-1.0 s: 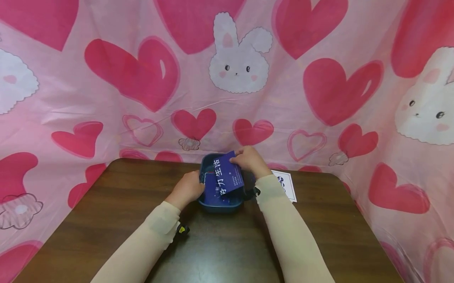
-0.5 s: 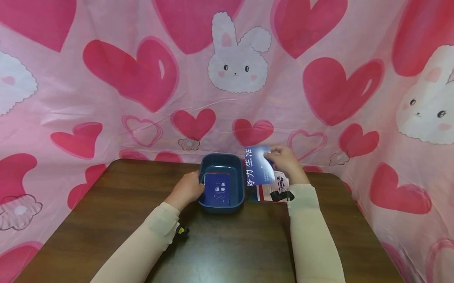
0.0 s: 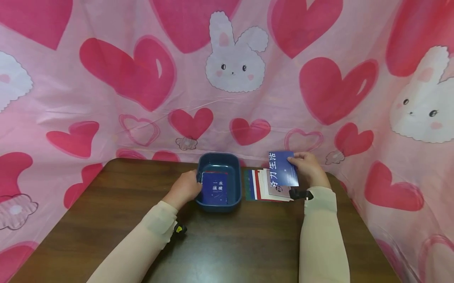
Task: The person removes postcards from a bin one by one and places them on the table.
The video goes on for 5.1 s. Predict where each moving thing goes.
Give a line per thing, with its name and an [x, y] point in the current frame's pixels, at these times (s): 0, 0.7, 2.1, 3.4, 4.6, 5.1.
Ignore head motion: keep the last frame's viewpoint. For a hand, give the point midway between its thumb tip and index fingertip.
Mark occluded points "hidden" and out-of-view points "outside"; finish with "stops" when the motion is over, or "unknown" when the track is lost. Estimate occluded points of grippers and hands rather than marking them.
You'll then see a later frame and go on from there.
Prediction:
blue postcard reading 努力生活: [283, 169] [285, 182] [280, 186] stops
blue postcard with four small characters: [215, 188] [215, 188] [215, 188] [215, 188] [221, 172] [255, 165]
right hand: [291, 158] [290, 174] [278, 166] [219, 176] [228, 161] [260, 159]

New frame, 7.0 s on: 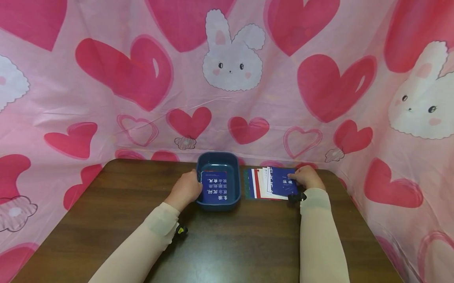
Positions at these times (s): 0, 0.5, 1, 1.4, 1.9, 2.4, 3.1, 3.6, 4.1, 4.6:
blue postcard with four rows of text: [214, 187] [214, 187] [214, 187] [214, 187] [214, 187] [214, 187] [212, 188] [214, 185] [216, 179] [239, 166]
right hand: [293, 180] [294, 179] [292, 175] [281, 164] [241, 164] [218, 172] [215, 179] [219, 172] [223, 167] [240, 155]

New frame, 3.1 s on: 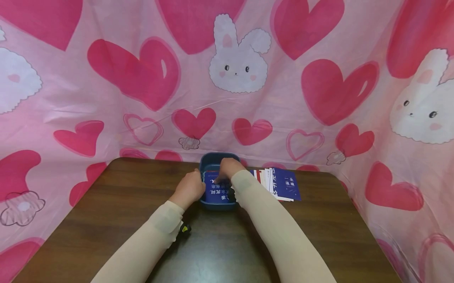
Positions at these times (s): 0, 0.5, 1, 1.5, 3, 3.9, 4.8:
blue postcard with four rows of text: [217, 187] [219, 184] [221, 179] [243, 166] [290, 181] stops
right hand: [218, 179] [222, 172] [226, 168] [243, 156] [298, 175] [297, 182] [295, 176]

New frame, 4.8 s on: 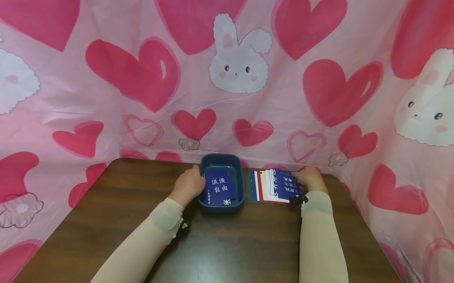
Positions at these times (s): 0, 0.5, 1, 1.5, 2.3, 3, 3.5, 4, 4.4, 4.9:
blue postcard reading 浪漫自由: [220, 186] [220, 186] [220, 186] [220, 185] [220, 180] [239, 168] [280, 165] [298, 178] [294, 183] [295, 185]
right hand: [296, 177] [273, 165] [237, 168] [221, 177] [221, 173] [242, 160] [285, 159] [306, 172] [302, 178] [302, 186]

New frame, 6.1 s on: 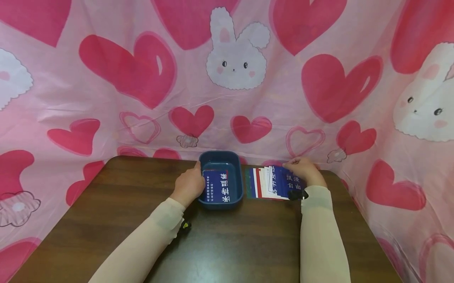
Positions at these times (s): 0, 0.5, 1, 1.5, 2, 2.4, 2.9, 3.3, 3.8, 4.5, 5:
blue postcard reading 保持温柔: [216, 186] [216, 186] [216, 186] [214, 188] [216, 186] [216, 176] [233, 169] [252, 165] [284, 165] [295, 182] [295, 184]
right hand: [287, 167] [258, 162] [226, 161] [216, 175] [220, 176] [220, 164] [239, 160] [258, 156] [290, 155] [306, 176] [308, 179]

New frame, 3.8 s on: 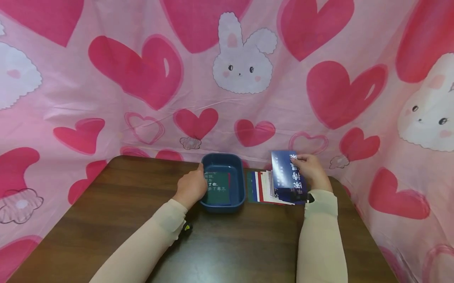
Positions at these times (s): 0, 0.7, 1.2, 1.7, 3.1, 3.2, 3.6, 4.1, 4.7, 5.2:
blue postcard reading 保持温柔: [287, 170] [297, 186] [297, 188] hidden [296, 190] stops
green postcard with white text: [217, 188] [217, 188] [217, 188] [217, 188] [217, 188] [217, 188] [215, 189] [217, 185] [238, 168] [274, 162]
right hand: [293, 159] [308, 181] [310, 183] unknown

